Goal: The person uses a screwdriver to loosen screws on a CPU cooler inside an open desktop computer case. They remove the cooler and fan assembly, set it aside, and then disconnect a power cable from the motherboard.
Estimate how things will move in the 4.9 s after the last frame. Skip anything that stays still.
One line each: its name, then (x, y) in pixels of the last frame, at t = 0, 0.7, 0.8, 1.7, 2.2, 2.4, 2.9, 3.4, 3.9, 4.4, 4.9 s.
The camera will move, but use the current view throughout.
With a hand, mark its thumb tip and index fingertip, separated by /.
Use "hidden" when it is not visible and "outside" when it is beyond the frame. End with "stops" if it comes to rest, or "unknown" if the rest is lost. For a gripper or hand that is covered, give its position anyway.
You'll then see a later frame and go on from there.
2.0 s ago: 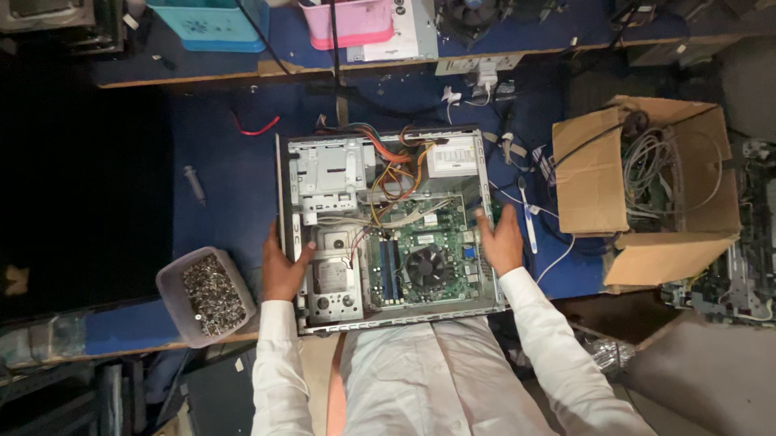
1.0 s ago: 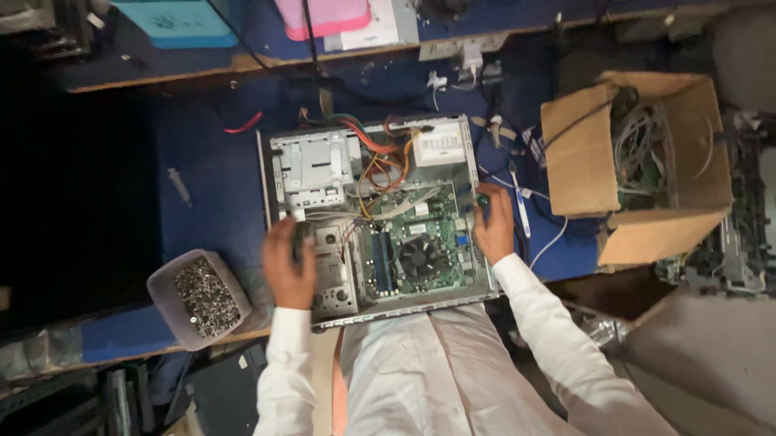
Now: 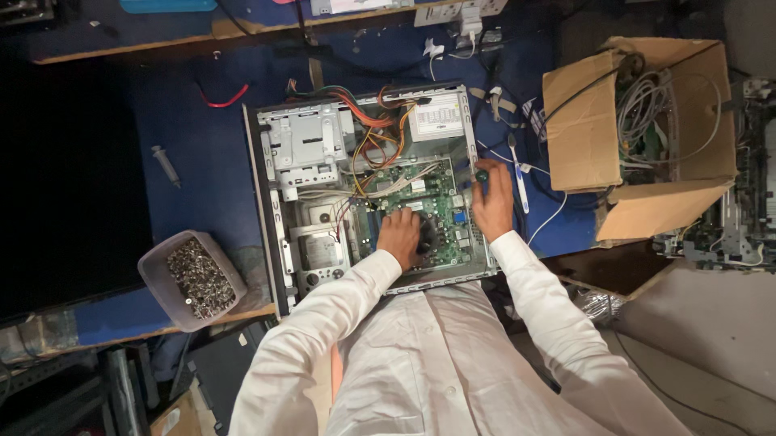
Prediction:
green-handled screwdriver: (481, 177) (488, 178) (497, 175) (469, 215) (462, 218) (461, 219) (455, 214) stops
left hand: (418, 259)/(411, 224) (421, 260)/(413, 217) (421, 259)/(413, 214) (398, 218)/(400, 206) (397, 217)/(399, 205) (399, 216)/(401, 203) (449, 222)/(452, 204) (448, 223)/(448, 215) (444, 221)/(444, 206) (442, 220)/(442, 199) (452, 223)/(441, 207)
right hand: (477, 182)/(479, 166) (479, 176)/(483, 164) (487, 172)/(492, 162) (464, 217)/(470, 208) (457, 219)/(462, 211) (454, 220)/(460, 212) (448, 217)/(458, 191) (454, 197)/(465, 184) (440, 208)/(467, 182) (434, 217)/(466, 188) (431, 222)/(467, 194)

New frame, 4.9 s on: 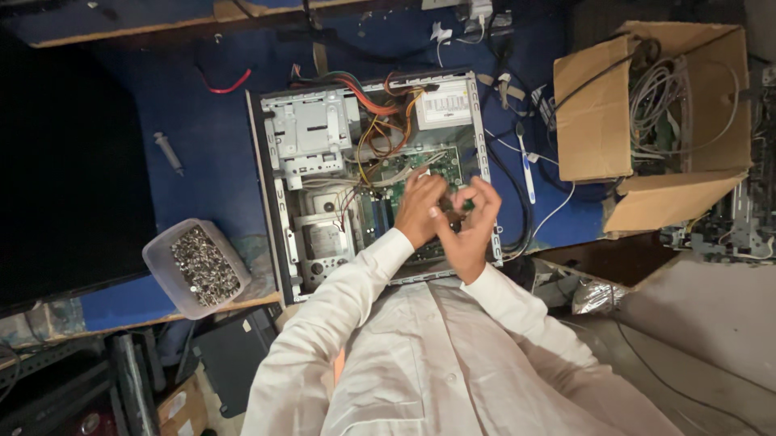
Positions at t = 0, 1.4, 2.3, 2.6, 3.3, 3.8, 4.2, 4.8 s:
left hand: (457, 213)/(446, 196) (448, 209)/(455, 196) (452, 221)/(460, 205) (460, 228)/(450, 213) (461, 224)/(463, 201) (475, 221)/(476, 212) (479, 214)/(483, 179) (494, 210)/(487, 177)
right hand: (436, 212)/(474, 184) (448, 207)/(472, 186) (458, 200)/(463, 195) (463, 196)/(472, 189) (456, 200)/(462, 190) (438, 199)/(443, 183) (402, 210)/(436, 138) (406, 202)/(437, 127)

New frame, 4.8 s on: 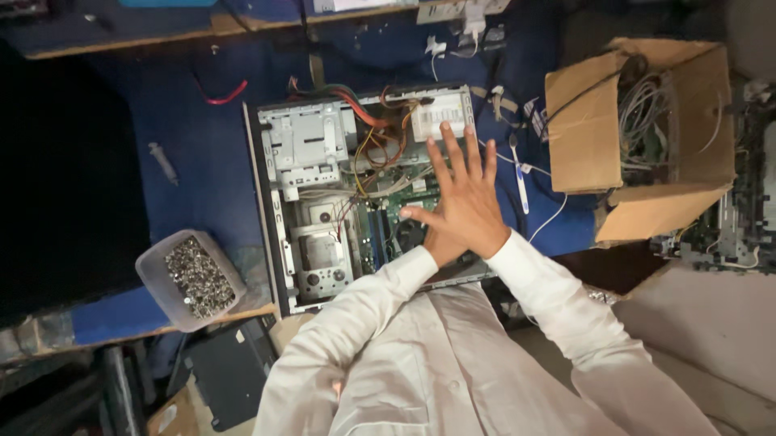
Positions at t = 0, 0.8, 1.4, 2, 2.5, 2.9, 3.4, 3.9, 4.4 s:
green-handled screwdriver: hidden hidden (475, 226) (495, 226) (497, 231) (493, 249) (484, 255) (480, 256) (473, 261)
left hand: (489, 220)/(481, 187) (410, 205)/(414, 196) (397, 208)/(399, 201) (399, 229)/(397, 222) stops
right hand: (401, 213)/(432, 140) (418, 202)/(448, 139) (490, 202)/(459, 208) (533, 202)/(494, 211) (534, 207)/(494, 217) (512, 226)/(479, 240) (495, 235)/(469, 245) (489, 241)/(465, 248) (472, 258)/(455, 262)

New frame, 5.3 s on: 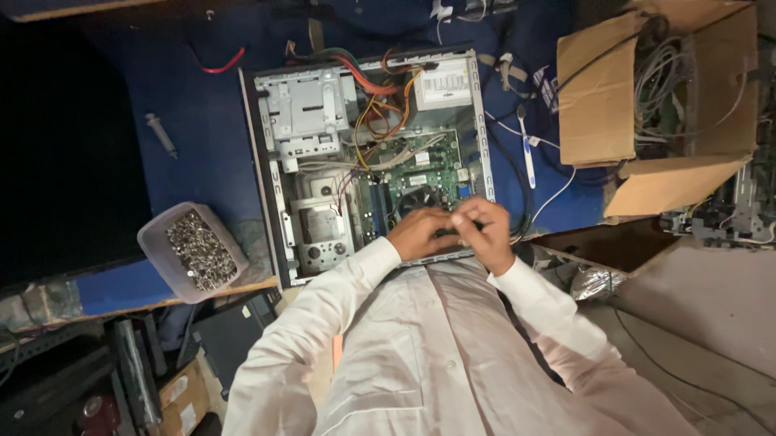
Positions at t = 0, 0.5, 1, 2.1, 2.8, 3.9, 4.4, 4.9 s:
left hand: (461, 243)/(457, 231) (457, 233)/(446, 219) (466, 232)/(457, 216) (466, 239)/(477, 222) (468, 239)/(471, 222) stops
right hand: (456, 217)/(456, 219) (452, 228)/(465, 214) (463, 230)/(490, 222) (478, 245)/(484, 230) (482, 241)/(474, 226) (474, 238)/(475, 225) (465, 241)/(481, 228) (467, 231)/(482, 225)

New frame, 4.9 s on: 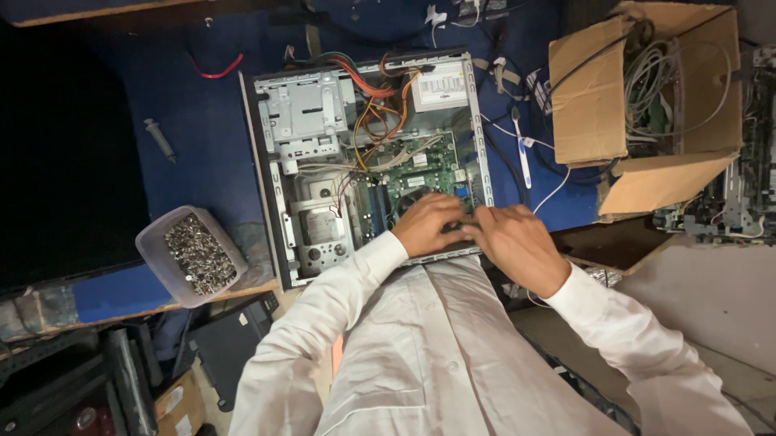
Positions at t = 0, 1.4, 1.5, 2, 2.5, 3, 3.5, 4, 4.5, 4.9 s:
left hand: (466, 237)/(463, 220) (459, 232)/(466, 222) (459, 232)/(466, 220) (462, 236)/(473, 221) (459, 223)/(453, 200) (465, 238)/(454, 221) (462, 232)/(457, 212) (457, 235)/(450, 219) (458, 238)/(459, 218) (462, 234)/(459, 214)
right hand: (466, 231)/(480, 224) (489, 239)/(472, 226) (489, 240)/(472, 225) (492, 238)/(475, 221) (448, 221)/(464, 208) (468, 227)/(479, 214) (463, 224)/(478, 214) (452, 239)/(467, 213) (455, 236)/(473, 222) (450, 244)/(477, 215)

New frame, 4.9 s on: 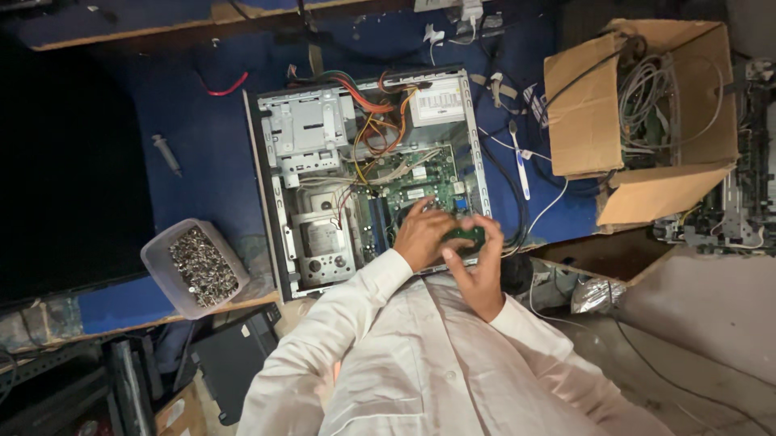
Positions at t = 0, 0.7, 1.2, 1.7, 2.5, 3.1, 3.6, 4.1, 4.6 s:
green-handled screwdriver: (463, 237) (468, 250) (471, 248) (473, 236) (500, 232) (500, 236) (457, 240) (436, 243) (423, 257)
left hand: (462, 245)/(459, 225) (469, 262)/(473, 243) (464, 258)/(467, 245) (459, 245)/(461, 233) (425, 246)/(428, 194) (428, 243)/(429, 202) (401, 245)/(388, 218) (388, 248)/(392, 233) (410, 256)/(414, 233)
right hand: (450, 255)/(476, 227) (480, 245)/(467, 241) (470, 238)/(467, 226) (458, 241)/(473, 220) (539, 209)/(522, 216) (547, 225)/(533, 230) (473, 238)/(455, 242) (440, 246)/(426, 245) (419, 273)/(414, 262)

